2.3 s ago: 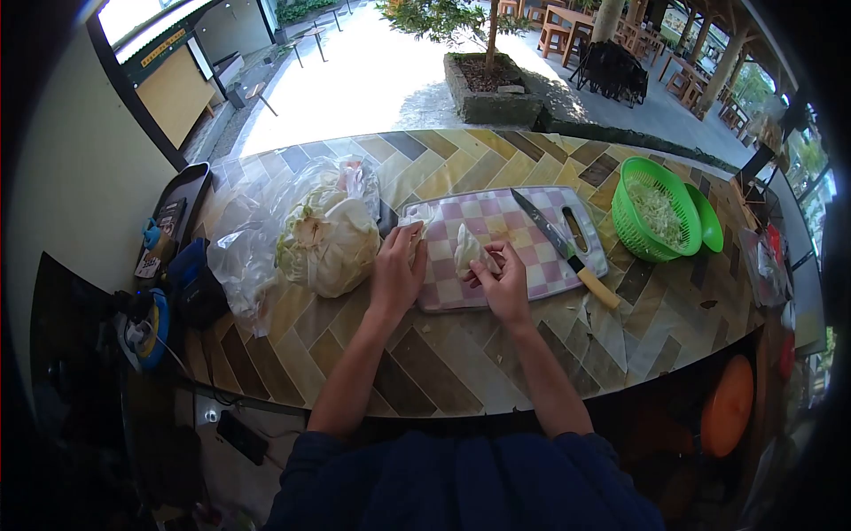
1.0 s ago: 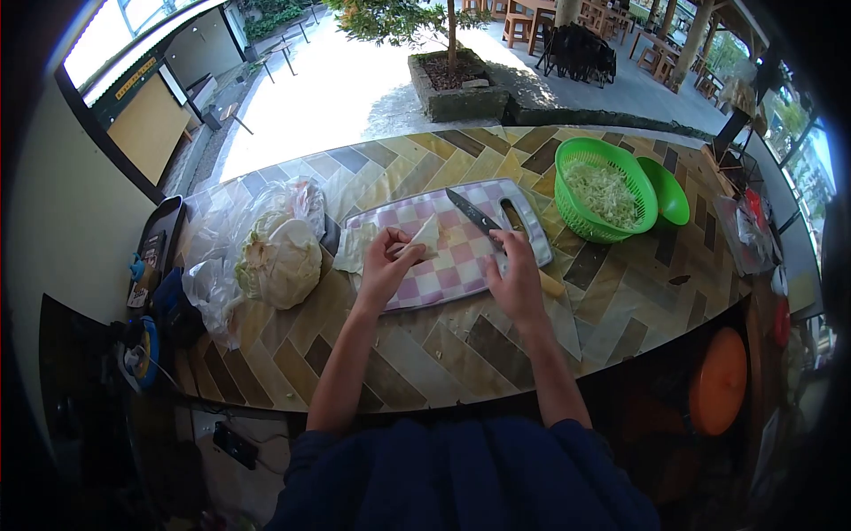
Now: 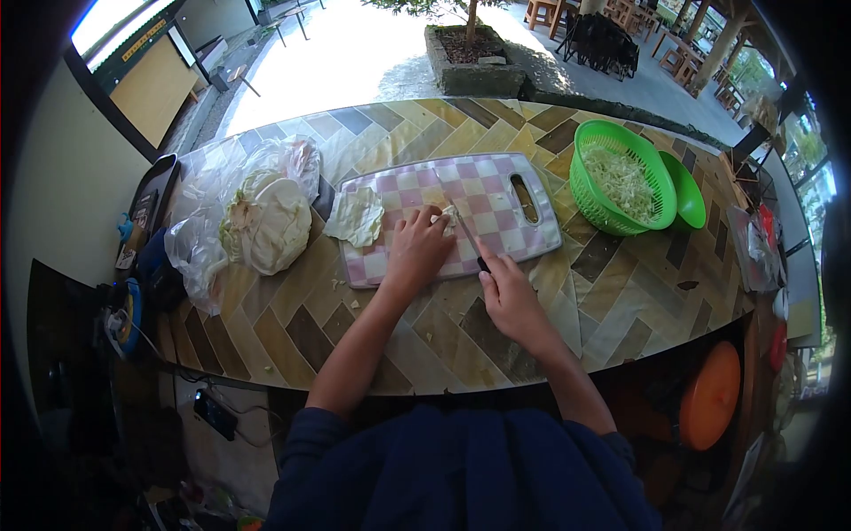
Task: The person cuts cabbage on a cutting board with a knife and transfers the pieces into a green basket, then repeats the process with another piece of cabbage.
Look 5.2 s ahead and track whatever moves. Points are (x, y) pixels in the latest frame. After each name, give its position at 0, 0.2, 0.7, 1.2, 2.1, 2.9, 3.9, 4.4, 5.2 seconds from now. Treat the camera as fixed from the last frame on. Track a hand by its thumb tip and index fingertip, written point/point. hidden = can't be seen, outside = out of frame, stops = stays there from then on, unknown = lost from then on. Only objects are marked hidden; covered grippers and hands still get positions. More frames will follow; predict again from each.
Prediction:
kitchen knife with yellow handle: (471, 239) (466, 239) (465, 241) (467, 232) (458, 226) (461, 239) (462, 242) (454, 224) (457, 238)
right hand: (483, 276)/(479, 239) (478, 283)/(475, 244) (477, 286)/(474, 243) (480, 273)/(476, 233) (469, 269)/(465, 229) (479, 277)/(471, 241) (470, 281)/(467, 241) (465, 266)/(461, 227) (466, 280)/(464, 242)

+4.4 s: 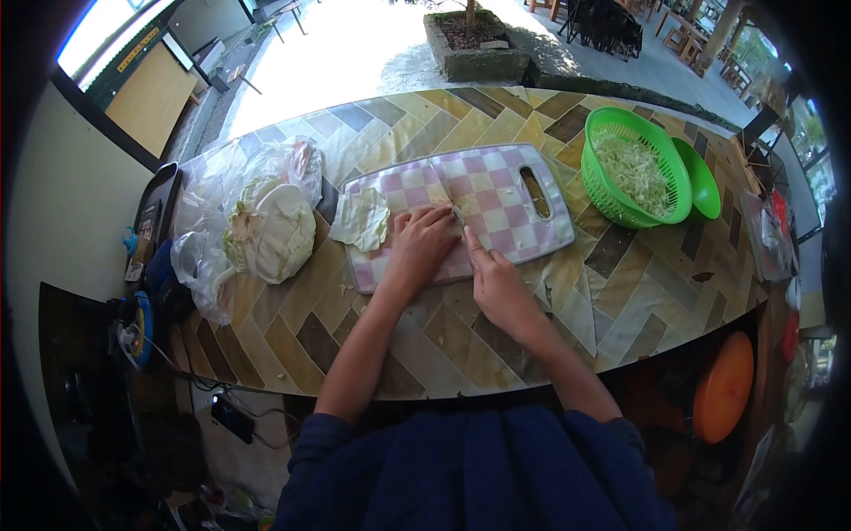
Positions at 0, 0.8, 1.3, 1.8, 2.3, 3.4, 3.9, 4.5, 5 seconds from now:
kitchen knife with yellow handle: (463, 223) (467, 237) (474, 228) (467, 243) (461, 226) (463, 233) (472, 231) (464, 237) (470, 227)
right hand: (476, 267)/(470, 227) (477, 283)/(473, 242) (484, 267)/(480, 228) (474, 288)/(474, 247) (473, 267)/(467, 229) (478, 274)/(470, 237) (483, 270)/(477, 232) (474, 279)/(469, 239) (478, 267)/(474, 228)

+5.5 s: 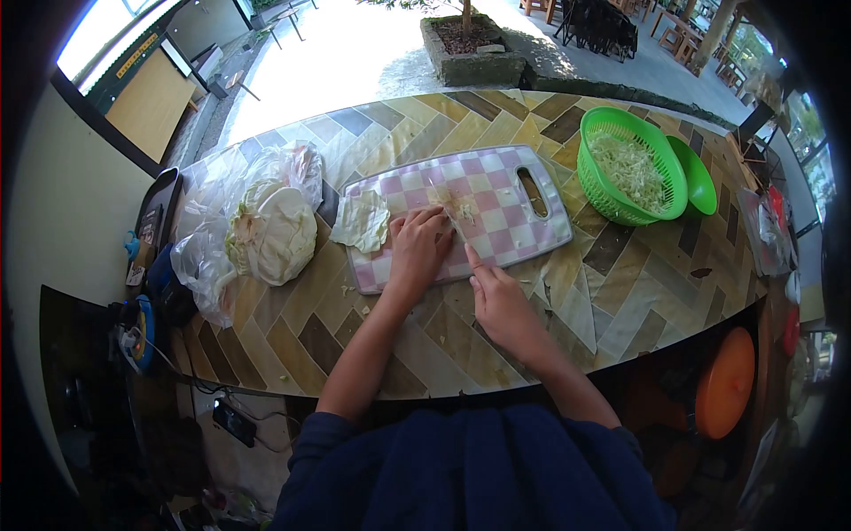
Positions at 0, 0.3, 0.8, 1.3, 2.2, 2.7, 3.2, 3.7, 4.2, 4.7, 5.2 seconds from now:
kitchen knife with yellow handle: (463, 240) (456, 226) (473, 232) (462, 241) (462, 224) (458, 242) (459, 224) (460, 239) (448, 225) (459, 239) (453, 233)
right hand: (472, 284)/(470, 244) (466, 269)/(462, 231) (482, 270)/(478, 233) (473, 284)/(467, 244) (471, 260)/(466, 223) (469, 286)/(465, 245) (469, 264)/(464, 227) (473, 276)/(465, 239) (461, 263)/(454, 227) (471, 277)/(465, 239) (464, 276)/(460, 237)

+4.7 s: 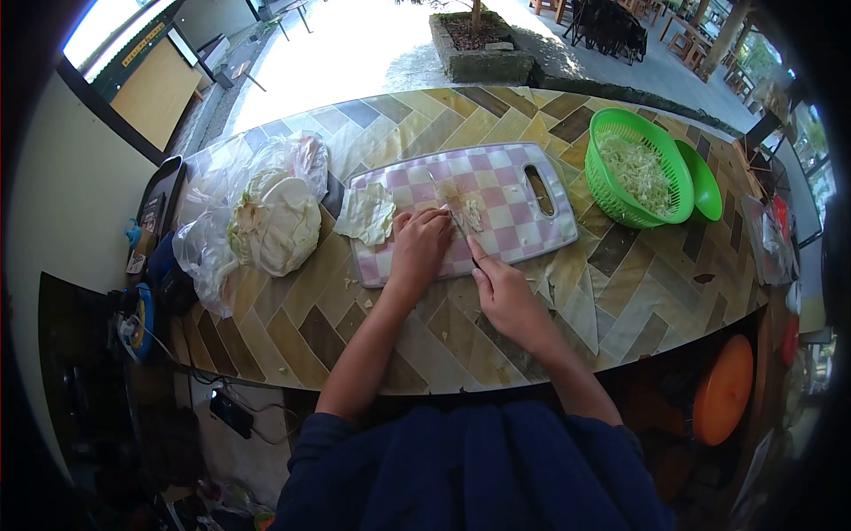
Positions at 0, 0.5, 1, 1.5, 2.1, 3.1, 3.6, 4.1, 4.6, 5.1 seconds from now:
right hand: (476, 273)/(471, 235) (469, 272)/(466, 233) (475, 269)/(473, 232) (467, 281)/(466, 241) (484, 268)/(483, 235) (459, 279)/(460, 240) (474, 274)/(476, 236) (466, 281)/(468, 242) (462, 276)/(463, 237) (479, 276)/(481, 238)

